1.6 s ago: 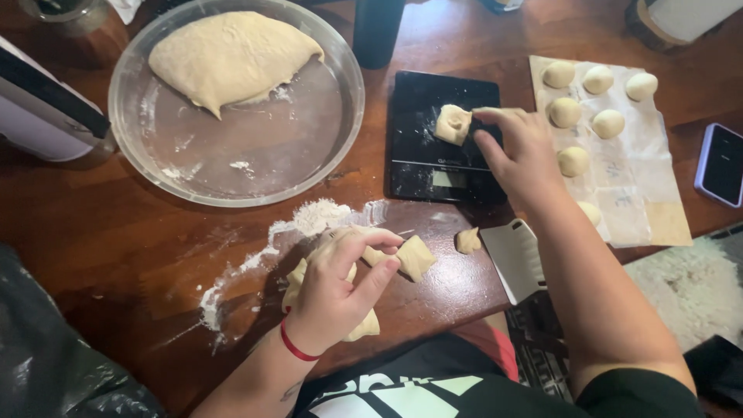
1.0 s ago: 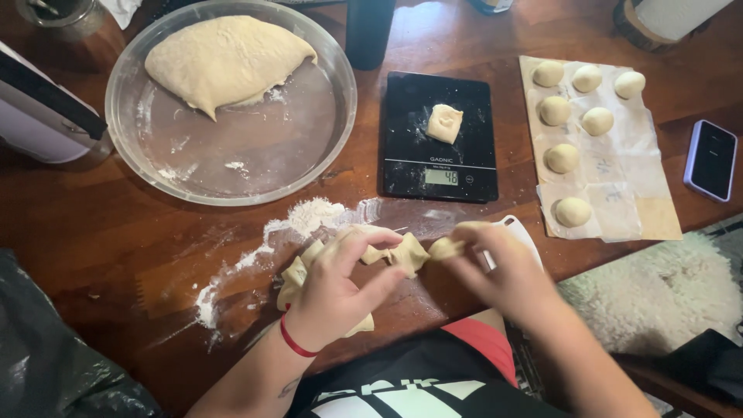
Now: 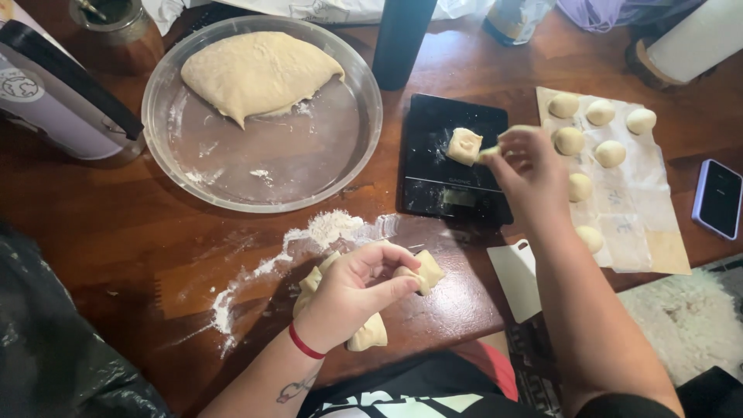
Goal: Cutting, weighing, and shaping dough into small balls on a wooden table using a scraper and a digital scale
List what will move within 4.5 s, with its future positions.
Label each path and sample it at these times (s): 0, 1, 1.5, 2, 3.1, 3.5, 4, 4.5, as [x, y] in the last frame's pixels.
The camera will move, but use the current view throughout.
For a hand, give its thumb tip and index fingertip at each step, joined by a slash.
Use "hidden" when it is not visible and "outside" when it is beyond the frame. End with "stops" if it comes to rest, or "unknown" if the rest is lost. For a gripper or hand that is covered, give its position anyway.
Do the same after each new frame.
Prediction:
dough portion shaped into a ball: [464, 146] [464, 146] [464, 146] [465, 146] [392, 246] [385, 245] [389, 247] [408, 255]
square-cut dough piece: [428, 271] [428, 271] [428, 271] [428, 271] [418, 272] [457, 216] [468, 146] [472, 147]
small dough scrap: [409, 276] [411, 263] [420, 276] hidden [408, 307] stops
left hand: [415, 284]/[415, 268] [407, 269]/[403, 250] [420, 280]/[417, 268] [421, 312]/[418, 307] [390, 245]/[381, 225] [377, 238]/[363, 212] [383, 241]/[369, 220] [401, 257]/[376, 233]
right hand: [484, 156]/[497, 147] [558, 170]/[569, 157] [545, 185]/[552, 173] [474, 163]/[477, 140] [426, 276]/[422, 245] [468, 214]/[471, 197] [464, 167]/[466, 156] [415, 271]/[422, 253]

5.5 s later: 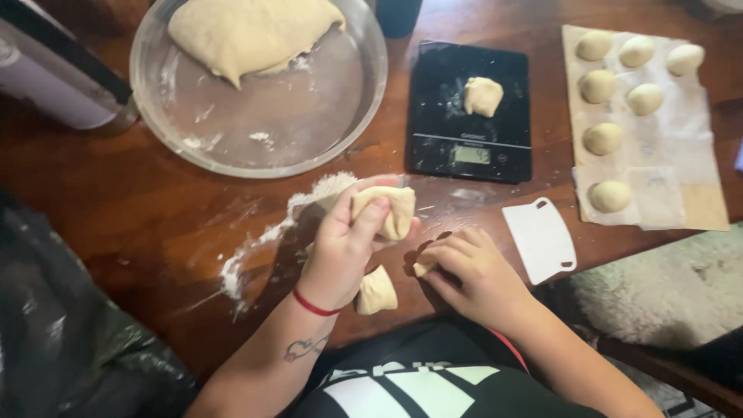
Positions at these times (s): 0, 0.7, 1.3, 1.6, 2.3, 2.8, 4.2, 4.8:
dough portion shaped into a ball: [387, 211] [383, 211] [397, 222] [415, 247] [416, 242] [432, 224] [382, 200] [358, 179]
small dough scrap: [423, 268] [486, 97] [499, 89] [499, 89] hidden hidden hidden hidden
left hand: [381, 197]/[391, 174] [385, 207]/[389, 182] [392, 207]/[406, 191] [426, 242]/[435, 218] [414, 228]/[428, 204] [422, 226]/[426, 209] [343, 189]/[366, 158] [266, 180]/[303, 149]
right hand: [421, 273]/[419, 258] [492, 101]/[490, 91] [415, 247]/[413, 214] [432, 238]/[433, 223] [423, 270]/[428, 234] [451, 232]/[449, 203] [399, 200]/[405, 186] [370, 195]/[366, 184]

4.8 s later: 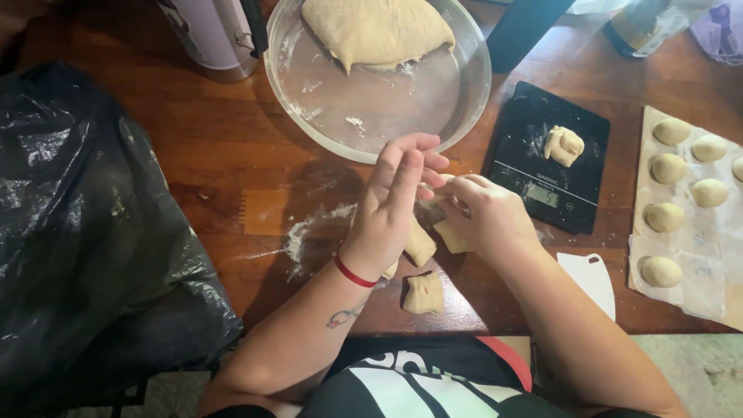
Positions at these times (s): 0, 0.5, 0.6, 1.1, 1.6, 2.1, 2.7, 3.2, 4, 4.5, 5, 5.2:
dough portion shaped into a ball: [439, 186] [479, 204] [480, 207] [481, 212] [456, 193] [494, 215] [487, 213] [472, 218] [499, 210] [474, 219] [476, 224] [484, 222]
left hand: [410, 156]/[433, 141] [466, 198]/[460, 160] [479, 212]/[474, 181] [485, 208]/[483, 191] [452, 175]/[437, 137] [484, 212]/[483, 177] [482, 197]/[481, 189] [484, 206]/[491, 197] [491, 218]/[479, 196] [478, 213]/[490, 206] [480, 215]/[490, 211] [487, 206]/[489, 196]
right hand: [447, 203]/[446, 192] [496, 196]/[487, 181] [503, 199]/[491, 182] [490, 221]/[493, 192] [462, 210]/[457, 196] [502, 218]/[503, 189] [488, 233]/[511, 208] [472, 245]/[493, 220] [505, 229]/[519, 210] [472, 248]/[507, 223] [476, 246]/[505, 221] [499, 236]/[495, 220]

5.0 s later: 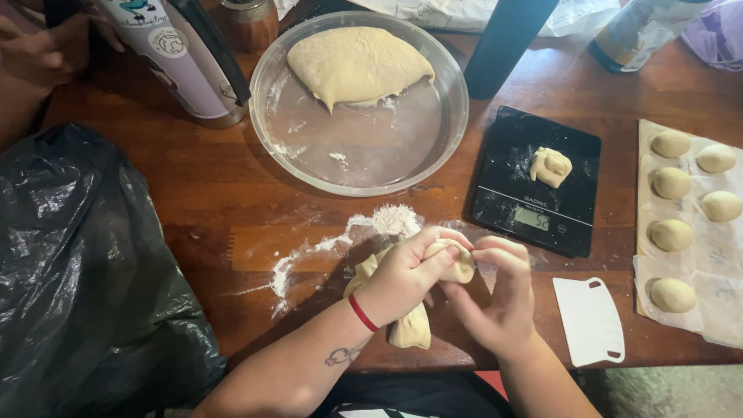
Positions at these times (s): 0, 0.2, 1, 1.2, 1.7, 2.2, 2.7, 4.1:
dough portion shaped into a ball: [450, 260] [457, 258] [454, 258] [452, 259] [455, 262] [448, 264] [450, 266] [466, 303]
left hand: [454, 251]/[467, 246] [454, 243]/[466, 230] [457, 256]/[471, 246] [452, 239]/[470, 234] [452, 239]/[472, 246] [456, 241]/[468, 250] [455, 242]/[469, 258] [474, 322]/[505, 269]
right hand: [452, 283]/[477, 257] [474, 273]/[470, 255] [453, 287]/[482, 259] [454, 282]/[469, 257] [462, 280]/[473, 257] [462, 280]/[475, 261] [458, 285]/[478, 262] [487, 307]/[462, 284]

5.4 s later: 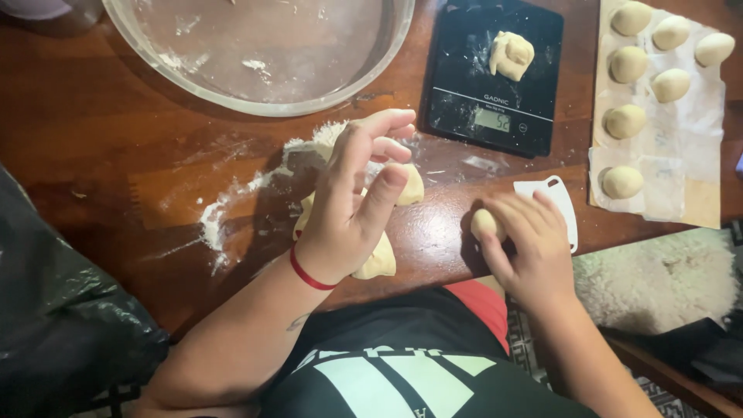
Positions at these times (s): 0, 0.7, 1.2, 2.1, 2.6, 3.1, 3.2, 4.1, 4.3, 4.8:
dough portion shaped into a ball: [485, 225] hidden hidden [485, 246] [470, 241] [467, 239] [489, 242] [721, 98] stops
left hand: [395, 172]/[408, 120] [398, 173]/[413, 130] [412, 175]/[425, 135] [427, 171]/[439, 139] [428, 166]/[441, 142] [424, 160]/[440, 142] [425, 161]/[428, 143] [365, 199]/[373, 174] [433, 151]/[439, 151] [427, 164]/[435, 144]
right hand: [481, 230]/[480, 203] [427, 234]/[437, 195] [421, 239]/[433, 211] [478, 267]/[486, 227] [471, 258]/[473, 219] [471, 254]/[469, 220] [499, 253]/[493, 229] [728, 111]/outside outside [521, 81]/[531, 28]

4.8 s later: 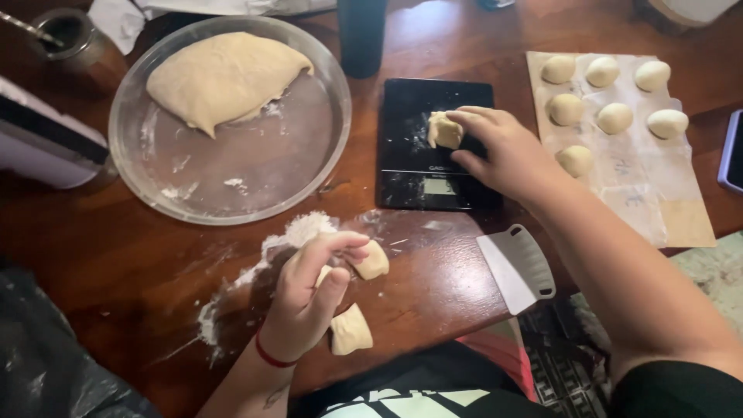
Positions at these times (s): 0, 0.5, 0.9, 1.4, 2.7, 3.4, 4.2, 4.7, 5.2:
square-cut dough piece: [446, 130] [446, 131] [394, 256] [390, 257] [446, 268] [401, 282] [379, 269] [385, 277] [398, 261]
left hand: [339, 271]/[363, 242] [329, 264]/[343, 239] [383, 282]/[368, 235] [361, 261]/[360, 229] [348, 261]/[350, 253] [382, 289]/[361, 267] [379, 272]/[389, 252] [377, 263]/[391, 250] [397, 284]/[389, 242]
right hand: [458, 156]/[453, 115] [445, 125]/[444, 108] [410, 242]/[401, 226] [399, 265]/[400, 237] [466, 288]/[449, 276] [417, 296]/[418, 275] [376, 311]/[389, 285] [385, 303]/[388, 281] [398, 280]/[410, 255]

